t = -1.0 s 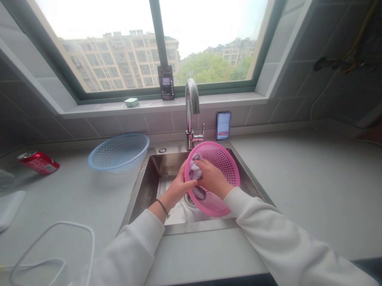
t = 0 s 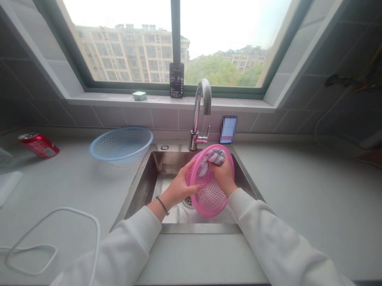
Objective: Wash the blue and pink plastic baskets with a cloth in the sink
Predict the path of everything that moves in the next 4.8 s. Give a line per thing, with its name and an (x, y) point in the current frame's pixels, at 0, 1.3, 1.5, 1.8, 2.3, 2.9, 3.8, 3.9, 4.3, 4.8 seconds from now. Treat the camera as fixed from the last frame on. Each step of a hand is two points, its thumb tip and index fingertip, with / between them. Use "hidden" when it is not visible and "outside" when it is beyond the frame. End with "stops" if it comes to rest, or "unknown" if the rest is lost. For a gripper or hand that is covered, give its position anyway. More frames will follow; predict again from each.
pink plastic basket: (210, 181) (205, 169) (208, 169) (205, 166) (208, 165) (210, 178) (210, 168) (210, 168) (208, 171) (213, 171)
grey-white cloth: (211, 160) (213, 168) (218, 171) (204, 187) (205, 191) (211, 174) (214, 187) (217, 185) (209, 191) (212, 192)
left hand: (202, 187)/(196, 159) (204, 193)/(194, 157) (203, 195)/(198, 158) (199, 193)/(193, 156) (200, 195)/(192, 157) (201, 188)/(195, 159) (202, 194)/(196, 158) (201, 195)/(196, 158) (201, 193)/(190, 155) (204, 199)/(199, 161)
right hand: (208, 160)/(213, 154) (203, 167)/(210, 155) (211, 162)/(214, 152) (196, 179)/(197, 164) (196, 184)/(195, 171) (206, 170)/(208, 160) (205, 172)/(202, 162) (209, 168)/(204, 159) (201, 179)/(199, 167) (201, 176)/(200, 163)

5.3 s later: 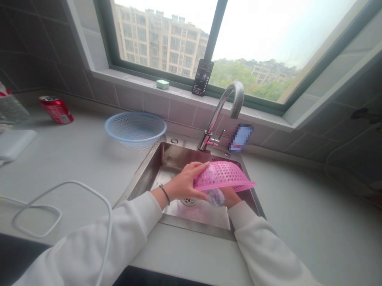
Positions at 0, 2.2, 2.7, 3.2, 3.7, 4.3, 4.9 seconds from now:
grey-white cloth: (215, 197) (214, 199) (215, 195) (217, 195) (216, 192) (224, 187) (227, 188)
right hand: (205, 180)/(205, 166) (203, 181)/(205, 167) (204, 183)/(202, 172) (208, 177)/(206, 166) (209, 179)/(207, 170) (218, 170)/(211, 167) (226, 166)/(211, 164)

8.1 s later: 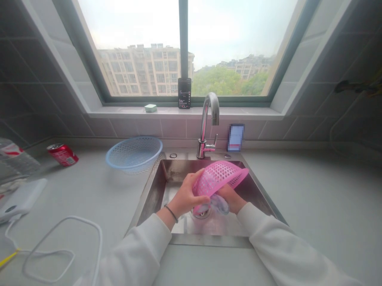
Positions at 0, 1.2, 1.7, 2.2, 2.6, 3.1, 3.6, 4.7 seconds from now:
grey-white cloth: (218, 204) (219, 190) (219, 195) (219, 198) (217, 200) (216, 203) (214, 204) (214, 206)
right hand: (206, 188)/(203, 179) (213, 183)/(214, 174) (212, 185)/(211, 178) (211, 187)/(210, 179) (209, 193)/(206, 183) (209, 194)/(206, 185) (207, 196)/(205, 188) (208, 197)/(204, 189)

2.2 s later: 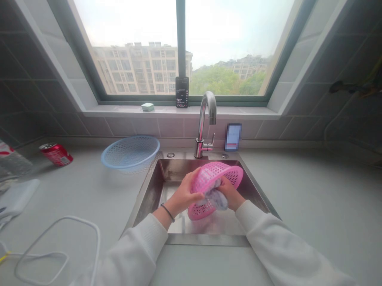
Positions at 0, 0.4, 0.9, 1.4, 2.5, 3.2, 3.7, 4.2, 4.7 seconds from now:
grey-white cloth: (216, 197) (214, 199) (213, 203) (211, 204) (211, 205) (218, 196) (223, 191) (217, 197) (213, 201)
right hand: (208, 187)/(207, 178) (206, 192)/(203, 182) (207, 193)/(203, 184) (205, 195)/(202, 187) (205, 196)/(201, 188) (210, 185)/(208, 176) (216, 177)/(214, 170) (209, 188)/(207, 180) (206, 191)/(204, 183)

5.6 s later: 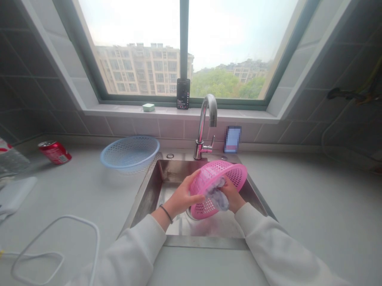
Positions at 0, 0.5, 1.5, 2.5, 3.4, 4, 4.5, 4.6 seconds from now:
grey-white cloth: (218, 195) (216, 201) (217, 195) (217, 196) (218, 195) (222, 190) (222, 189) (214, 202)
right hand: (209, 186)/(209, 178) (207, 189)/(206, 181) (209, 187)/(210, 178) (209, 188)/(208, 179) (210, 187)/(209, 177) (216, 178)/(215, 170) (212, 181)/(211, 174) (207, 190)/(205, 182)

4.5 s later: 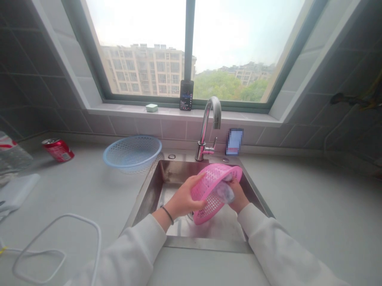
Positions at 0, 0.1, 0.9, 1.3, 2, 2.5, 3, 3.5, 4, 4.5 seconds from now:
grey-white cloth: (224, 191) (215, 204) (223, 192) (216, 206) (223, 192) (217, 205) (222, 199) (222, 198) hidden hidden
left hand: (206, 203)/(205, 173) (206, 203)/(205, 173) (207, 202)/(202, 174) (209, 206)/(203, 174) (209, 210)/(202, 173) (207, 207)/(200, 172) (206, 206)/(200, 172) (207, 206)/(202, 171) (210, 206)/(201, 171) (210, 208)/(202, 172)
right hand: (214, 183)/(213, 176) (208, 192)/(207, 183) (218, 180)/(217, 175) (207, 199)/(204, 189) (218, 180)/(218, 173) (207, 195)/(204, 184) (213, 188)/(210, 179) (213, 186)/(209, 179) unknown

